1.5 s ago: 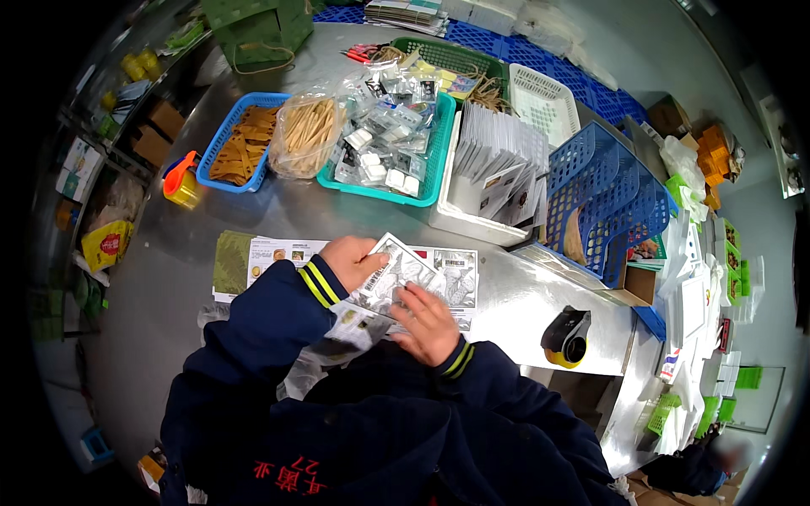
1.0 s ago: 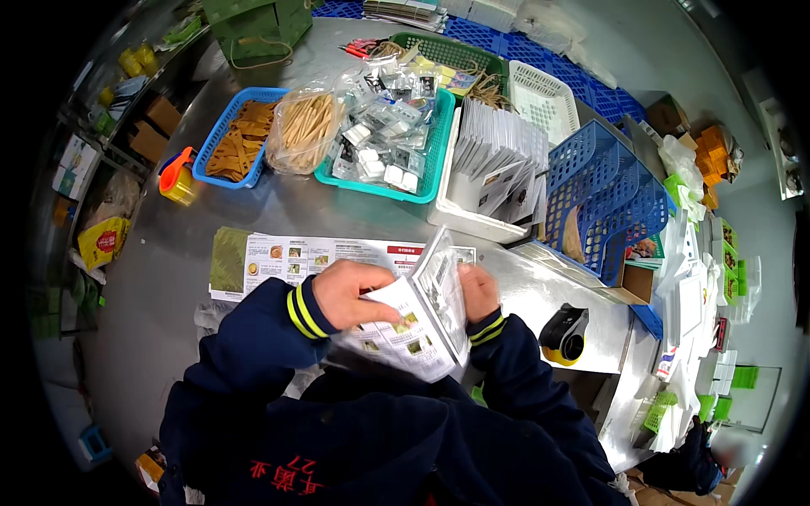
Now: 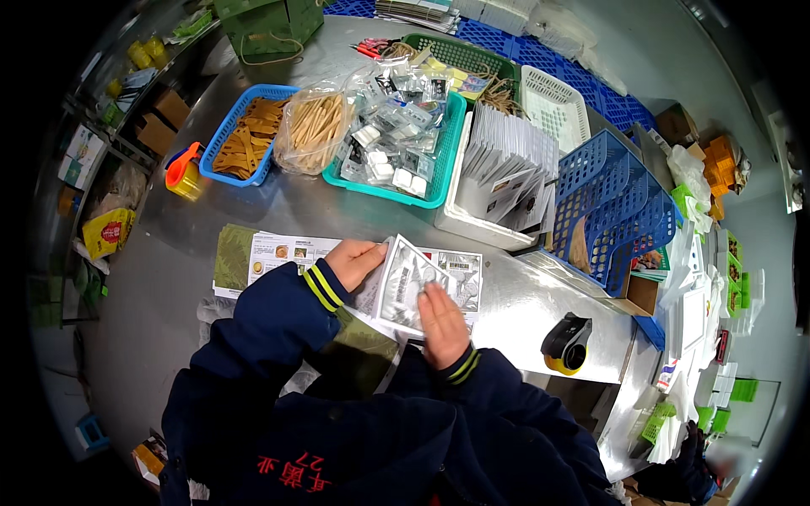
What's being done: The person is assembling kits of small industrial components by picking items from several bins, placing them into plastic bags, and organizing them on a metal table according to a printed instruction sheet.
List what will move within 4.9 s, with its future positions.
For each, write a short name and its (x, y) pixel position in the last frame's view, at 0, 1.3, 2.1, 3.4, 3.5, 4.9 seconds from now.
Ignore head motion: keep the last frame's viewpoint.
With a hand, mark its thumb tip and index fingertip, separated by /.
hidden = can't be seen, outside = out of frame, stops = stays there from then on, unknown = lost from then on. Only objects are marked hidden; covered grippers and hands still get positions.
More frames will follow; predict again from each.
green and white instruction leaflet: (399, 293) (410, 327) (519, 196) (522, 206) (520, 206) hidden
green and white instruction leaflet: (310, 254) (310, 254) (310, 254) (310, 254) (310, 254) (360, 279)
left hand: (388, 253)/(392, 267) (411, 301)/(401, 292) (398, 245)/(395, 234) (408, 274)/(408, 265) (406, 277)/(406, 268) (394, 332)/(390, 300)
right hand: (435, 321)/(428, 295) (426, 325)/(419, 327) (536, 204)/(535, 215) (539, 211)/(550, 194) (536, 209)/(550, 191) (474, 313)/(492, 298)

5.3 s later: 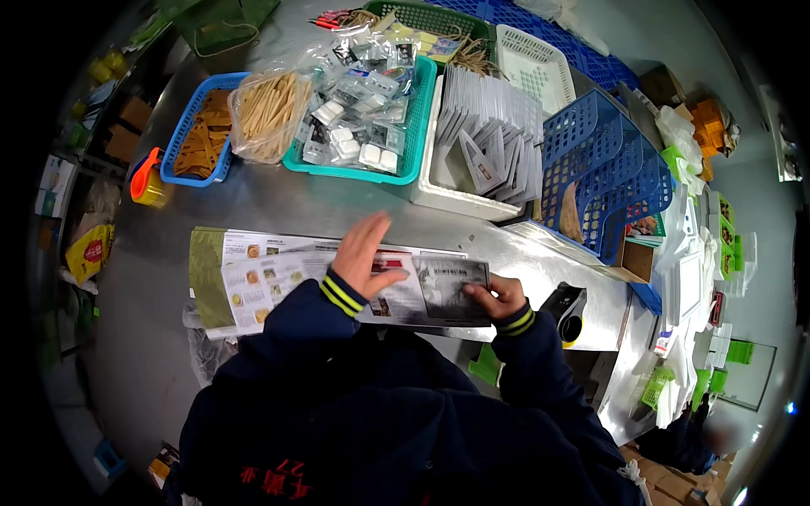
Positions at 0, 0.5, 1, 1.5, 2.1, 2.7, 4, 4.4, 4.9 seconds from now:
green and white instruction leaflet: (373, 293) (436, 344) (408, 311) (403, 289) (432, 312) (384, 322) (417, 322) (403, 328) (430, 255)
left hand: (400, 277)/(388, 231) (428, 336)/(428, 293) (404, 273)/(397, 262) (374, 222)/(392, 249) (397, 320)/(395, 304) (387, 289)/(384, 267) (385, 325)/(390, 273) (386, 314)/(388, 296) (370, 226)/(381, 221)
right hand: (470, 285)/(470, 284) (411, 300)/(393, 292) (449, 312)/(437, 308) (433, 308)/(423, 287) (461, 243)/(457, 253) (417, 327)/(400, 311) (411, 281)/(401, 278) (410, 302)/(390, 303) (460, 273)/(450, 269)

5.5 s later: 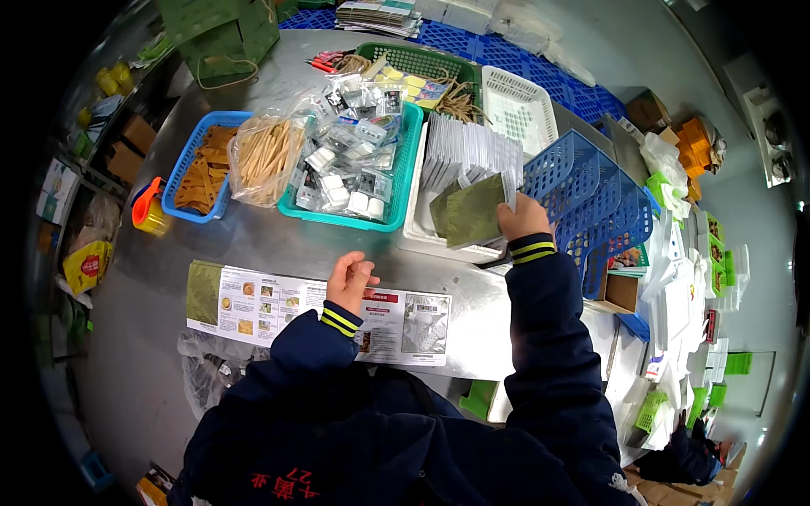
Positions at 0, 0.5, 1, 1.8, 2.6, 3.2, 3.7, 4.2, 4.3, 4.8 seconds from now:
green and white instruction leaflet: (473, 210) (491, 206) hidden hidden hidden hidden hidden hidden hidden hidden
green and white instruction leaflet: (306, 301) (306, 301) (306, 301) (306, 301) (328, 308) (324, 309) (317, 314) (410, 403) (396, 421) (345, 394)
left hand: (364, 268)/(362, 256) (418, 263)/(419, 246) (417, 303)/(419, 289) (372, 360)/(363, 326) (411, 332)/(407, 306) (388, 331)/(391, 324) (404, 326)/(407, 291) (398, 353)/(396, 328) (391, 365)/(381, 334) (371, 313)/(374, 269)
right hand: (503, 206)/(513, 211) (513, 192)/(520, 198) (459, 208)/(487, 182) (434, 350)/(448, 332) (400, 364)/(419, 317) (391, 328)/(407, 307) (424, 324)/(422, 315) (447, 308)/(438, 300) (399, 324)/(381, 318) (400, 355)/(388, 338)

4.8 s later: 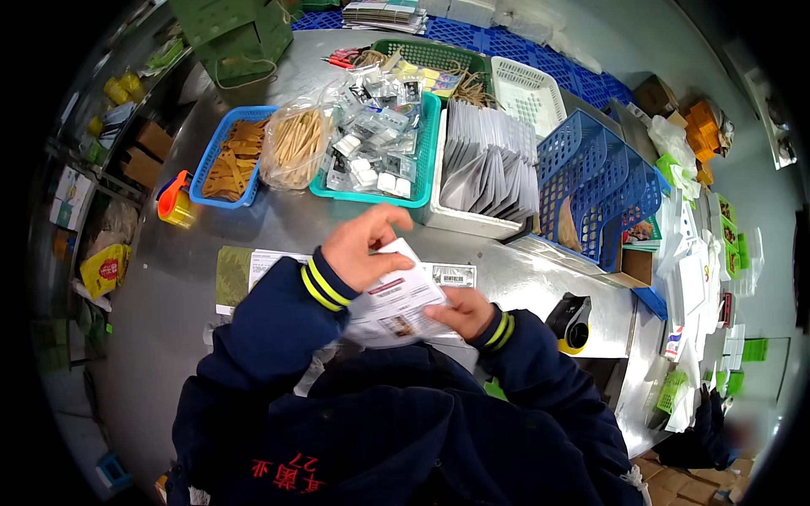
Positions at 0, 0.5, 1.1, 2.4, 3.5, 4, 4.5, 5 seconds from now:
green and white instruction leaflet: (395, 301) (402, 283) (423, 288) (384, 291) (409, 339) (460, 266) (566, 203) (481, 181)
left hand: (403, 270)/(405, 231) (386, 238)/(395, 250) (392, 293)/(394, 287) (377, 252)/(387, 266) (411, 309)/(405, 307) (418, 211)/(422, 205) (488, 197)/(487, 191) (514, 227)/(512, 206)
right hand: (430, 313)/(418, 299) (435, 306)/(423, 287) (476, 251)/(477, 257) (403, 322)/(399, 291) (423, 313)/(409, 316) (495, 294)/(490, 293) (589, 235)/(582, 236) (490, 176)/(497, 181)

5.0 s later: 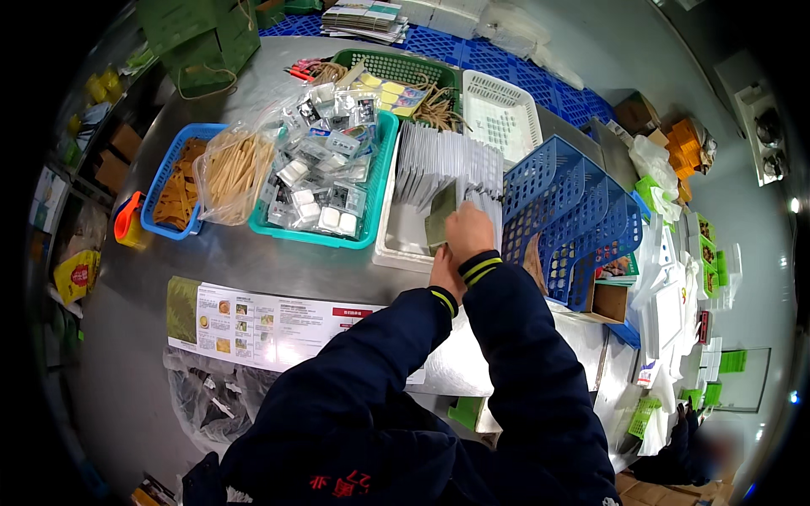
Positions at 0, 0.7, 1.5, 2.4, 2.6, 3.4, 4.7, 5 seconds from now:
green and white instruction leaflet: (299, 331) (299, 331) (299, 331) (380, 385) (365, 412) (352, 349) (342, 387) (348, 349)
left hand: (478, 268)/(478, 245) (370, 299)/(375, 290) (350, 375)/(339, 342) (378, 409)/(375, 386) (368, 422)/(367, 394) (341, 314)/(345, 318) (342, 364)/(337, 344) (320, 351)/(327, 341)
right hand: (453, 212)/(462, 217) (455, 276)/(464, 267) (416, 367)/(439, 339) (421, 334)/(406, 335) (346, 388)/(328, 364) (418, 367)/(400, 344) (361, 400)/(345, 380) (410, 361)/(403, 341)

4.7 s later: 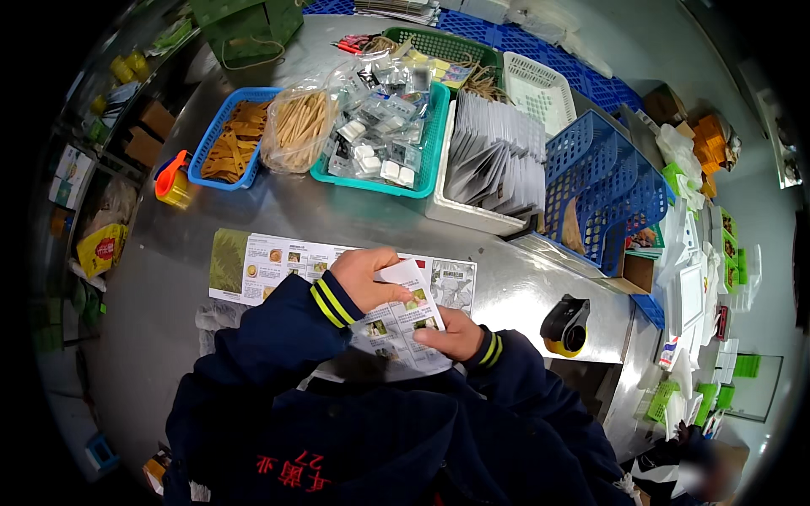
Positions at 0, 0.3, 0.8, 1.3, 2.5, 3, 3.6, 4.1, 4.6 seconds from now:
green and white instruction leaflet: (399, 323) (405, 287) (394, 299) (423, 330) (581, 198) (500, 177) hidden hidden hidden
green and white instruction leaflet: (323, 259) (323, 259) (323, 259) (323, 259) (323, 259) (323, 259) (323, 259) (323, 259) (359, 257)
left hand: (404, 295)/(399, 276) (380, 287)/(384, 281) (390, 274)/(393, 275) (418, 307)/(418, 266) (484, 189)/(476, 176) (520, 229)/(510, 210) (417, 261)/(421, 246) (390, 326)/(381, 293) (411, 279)/(402, 229)
right hand: (418, 334)/(402, 317) (465, 299)/(460, 279) (430, 306)/(443, 274) (419, 322)/(402, 320) (604, 229)/(598, 221) (512, 174)/(519, 178) (517, 242)/(521, 233) (452, 329)/(474, 306) (468, 306)/(473, 312)

